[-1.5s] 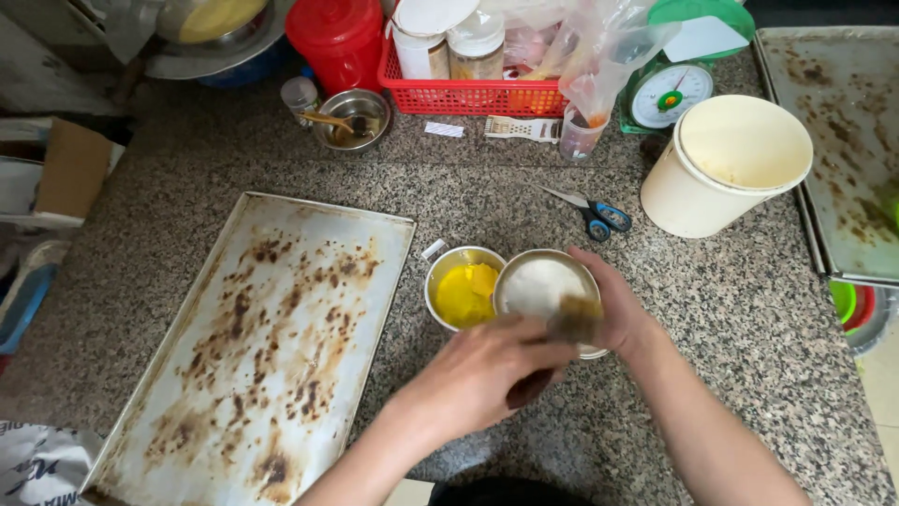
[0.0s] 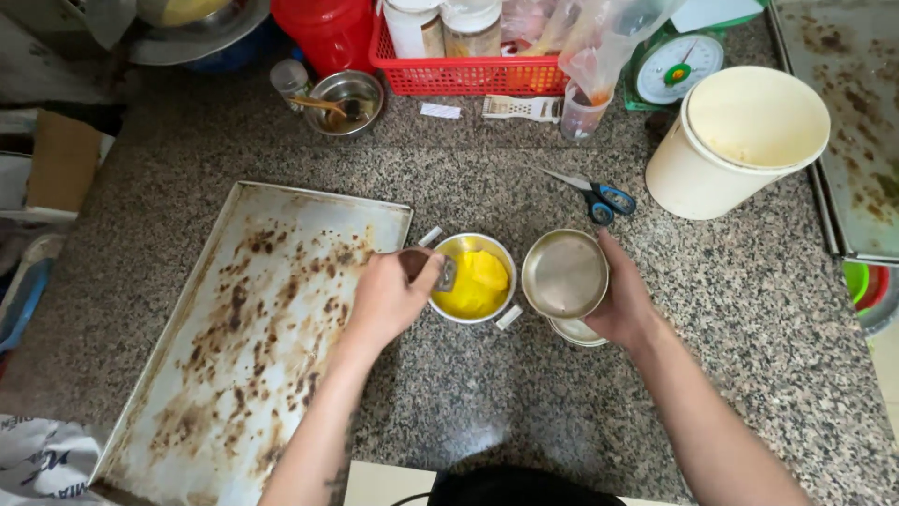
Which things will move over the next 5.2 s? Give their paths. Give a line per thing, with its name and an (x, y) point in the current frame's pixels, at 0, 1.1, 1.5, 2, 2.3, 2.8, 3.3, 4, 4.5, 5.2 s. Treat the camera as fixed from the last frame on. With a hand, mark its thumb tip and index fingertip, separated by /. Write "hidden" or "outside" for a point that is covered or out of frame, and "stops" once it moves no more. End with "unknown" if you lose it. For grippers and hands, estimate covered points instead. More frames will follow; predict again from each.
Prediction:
wooden-handled pastry brush: (433, 268) (449, 278) (500, 333) (498, 320) (496, 324) (499, 331) (504, 317) (516, 337) (497, 298) (501, 328)
small round metal tin: (565, 274) (553, 276) (540, 286) (533, 279) (533, 277) (533, 262) (533, 257) (529, 270) stops
left hand: (444, 263)/(446, 268) (456, 285)/(462, 273) (497, 355)/(513, 342) (502, 333)/(515, 335) (515, 333)/(527, 333) (517, 327)/(527, 327) (505, 327)/(525, 322) (540, 345)/(548, 336) (522, 307)/(540, 276) (520, 340)/(531, 318)
right hand: (598, 227)/(556, 243) (579, 227)/(539, 247) (556, 234)/(519, 266) (543, 230)/(508, 254) (548, 229)/(511, 248) (562, 222)/(521, 232) (567, 220)/(525, 226) (566, 232)/(528, 242) (573, 243)/(523, 252) (568, 237)/(520, 241)

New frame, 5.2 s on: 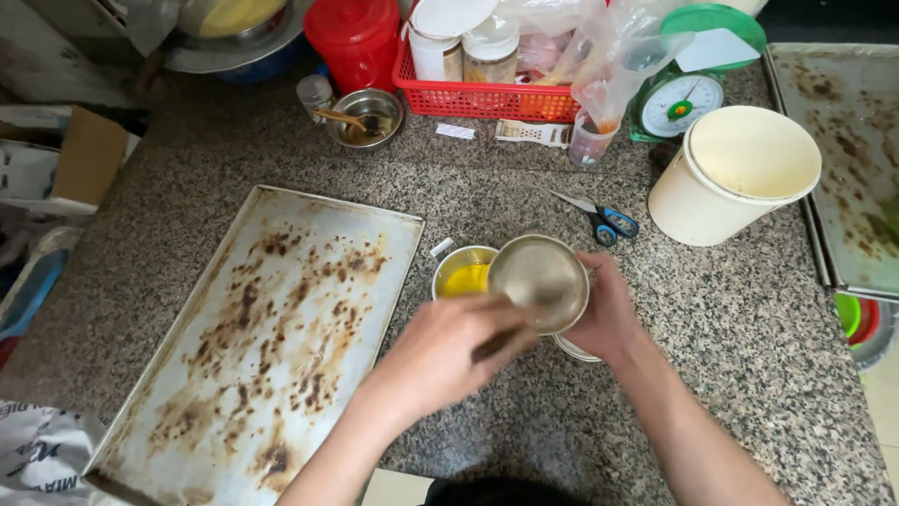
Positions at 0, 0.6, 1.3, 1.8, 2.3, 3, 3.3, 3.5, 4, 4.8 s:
wooden-handled pastry brush: (511, 329) (473, 323) (172, 353) (188, 366) (283, 313) (447, 295) (448, 291) (455, 283) (455, 270) (454, 297)
small round metal tin: (538, 285) (493, 293) (338, 274) (280, 233) stops
small round metal tin: (576, 350) (576, 350) (576, 350) (576, 350) (576, 350) (576, 350) (604, 302) (621, 301) (580, 289) (553, 284)
left hand: (529, 341)/(540, 321) (487, 327)/(497, 326) (175, 356)/(189, 338) (183, 368)/(197, 357) (280, 313)/(297, 309) (449, 292)/(455, 288) (467, 284)/(456, 298) (471, 282)/(453, 300) (473, 271)/(473, 275) (461, 301)/(465, 294)
right hand: (574, 252)/(529, 254) (527, 262)/(503, 266) (375, 254)/(371, 265) (309, 235)/(324, 229) (486, 220)/(481, 217) (613, 322)/(620, 320) (635, 297)/(641, 297) (631, 296)/(631, 297) (632, 273)/(583, 267) (587, 256)/(553, 262)

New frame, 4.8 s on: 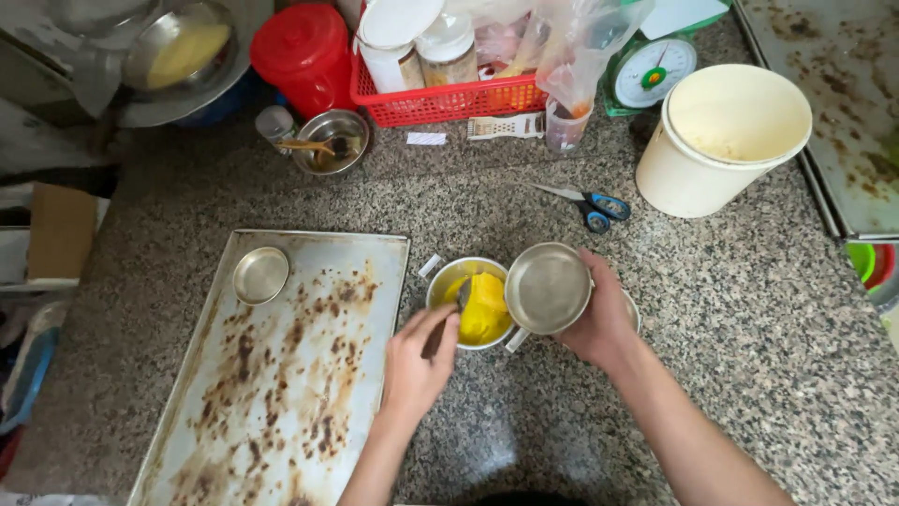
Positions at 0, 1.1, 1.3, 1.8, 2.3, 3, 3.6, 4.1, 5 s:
wooden-handled pastry brush: (447, 318) (483, 324) (510, 341) (479, 332) (502, 385) (474, 318) (440, 320) (454, 288) (441, 299)
small round metal tin: (548, 288) (511, 296) (504, 297) (507, 300) (523, 301) (527, 317) (544, 293) (569, 294) (550, 289)
left hand: (455, 321)/(459, 311) (486, 323)/(487, 314) (503, 346)/(518, 339) (462, 328)/(487, 313) (514, 408)/(532, 376) (482, 337)/(495, 318) (455, 328)/(467, 320) (469, 286)/(457, 302) (447, 312)/(455, 292)
right hand: (579, 251)/(546, 260) (539, 250)/(498, 258) (538, 255)/(507, 273) (540, 255)/(500, 265) (539, 245)/(511, 276) (537, 265)/(508, 293) (566, 240)/(534, 261) (604, 254)/(565, 267) (581, 238)/(539, 260)

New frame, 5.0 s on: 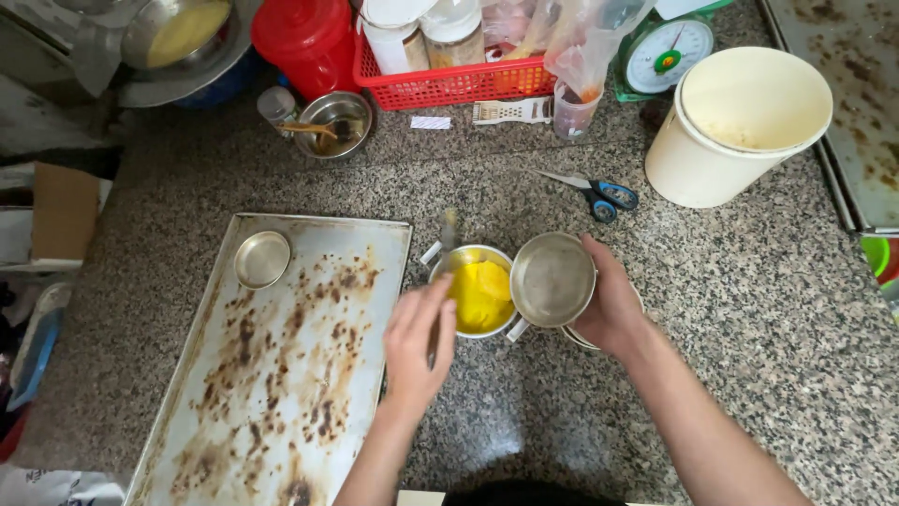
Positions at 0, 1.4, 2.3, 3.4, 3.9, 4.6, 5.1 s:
wooden-handled pastry brush: (441, 288) (491, 338) (461, 335) (440, 348) (458, 381) (397, 387) (315, 359)
small round metal tin: (552, 280) (518, 294) (502, 288) (478, 297) (467, 305) (427, 303) (372, 314)
left hand: (447, 301)/(456, 281) (494, 350)/(506, 340) (471, 338)/(486, 321) (456, 355)/(473, 335) (468, 387)/(483, 360) (391, 395)/(411, 404) (311, 366)/(330, 345)
right hand: (586, 228)/(542, 250) (532, 241)/(509, 266) (528, 240)/(491, 255) (517, 244)/(484, 260) (497, 252)/(453, 265) (454, 257)/(411, 256) (404, 268)/(383, 285)

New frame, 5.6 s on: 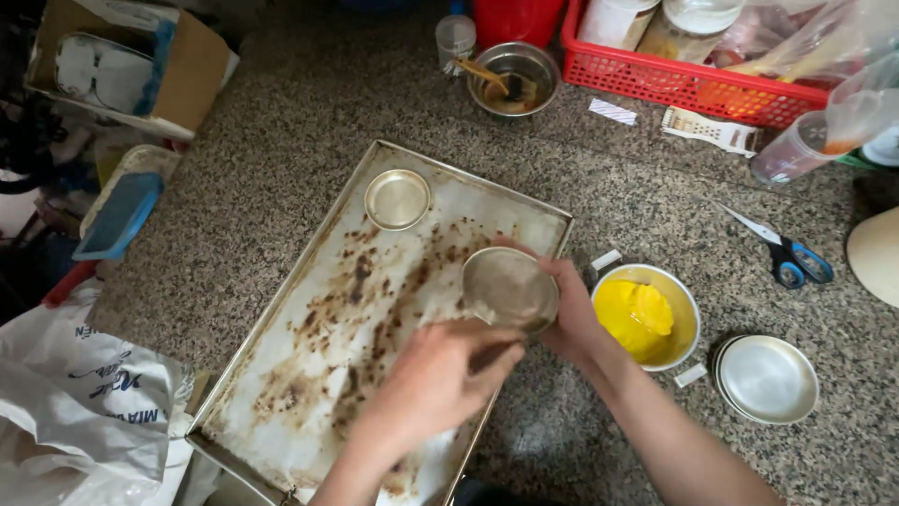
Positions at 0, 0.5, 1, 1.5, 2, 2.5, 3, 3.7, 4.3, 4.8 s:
wooden-handled pastry brush: (494, 349) (361, 307) (391, 314) (569, 332) (618, 317) (629, 299) (653, 320) (735, 366) (711, 343) (779, 448)
small round metal tin: (510, 291) (504, 249) (496, 249) stops
small round metal tin: (767, 378) (767, 378) (767, 378) (767, 378) (788, 347) (796, 350) (776, 333) (725, 357) (702, 331) (706, 332)
left hand: (503, 354)/(517, 337) (359, 303)/(369, 299) (389, 312)/(398, 304) (579, 331)/(581, 320) (647, 313)/(625, 313) (652, 305)/(623, 315) (674, 324)/(668, 305) (746, 379)/(751, 363) (727, 359)/(717, 338) (792, 479)/(817, 452)
right hand: (540, 265)/(499, 251) (533, 219)/(525, 217) (567, 198)/(559, 194) (780, 358)/(807, 366) (828, 348)/(820, 340) (887, 339)/(797, 316) (849, 314)/(780, 294) (790, 320)/(703, 305) (759, 304)/(704, 293) (760, 298)/(725, 310)

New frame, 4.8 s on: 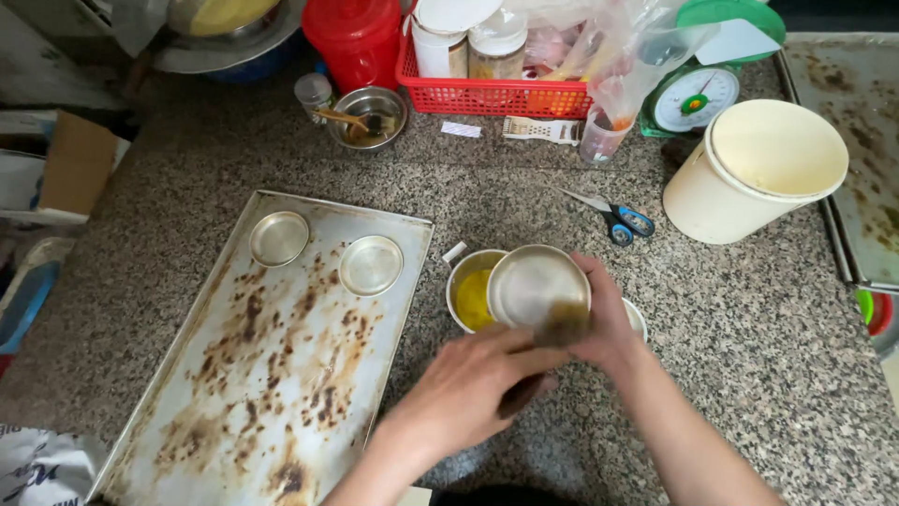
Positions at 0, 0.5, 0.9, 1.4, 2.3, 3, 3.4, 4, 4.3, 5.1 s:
wooden-handled pastry brush: (541, 363) (524, 329) (535, 367) (514, 323) (476, 276) (490, 294) (524, 323) (526, 335) (532, 341) (508, 347)
small round metal tin: (538, 292) (542, 298) (536, 305) (546, 305) (589, 285) (569, 288) (559, 297) (552, 295) (551, 296) (527, 293)
left hand: (550, 385)/(569, 359) (519, 364)/(548, 324) (545, 390)/(559, 372) (526, 346)/(539, 318) (491, 278)/(479, 294) (494, 301)/(509, 289) (520, 335)/(543, 313) (537, 348)/(541, 340) (539, 354)/(549, 344) (508, 365)/(531, 354)
right hand: (571, 254)/(549, 271) (564, 249)/(529, 278) (551, 256)/(526, 286) (561, 259)/(523, 284) (628, 248)/(580, 257) (602, 246)/(559, 260) (580, 250)/(536, 268) (572, 250)/(536, 270) (570, 252)/(537, 273) (558, 251)/(516, 264)

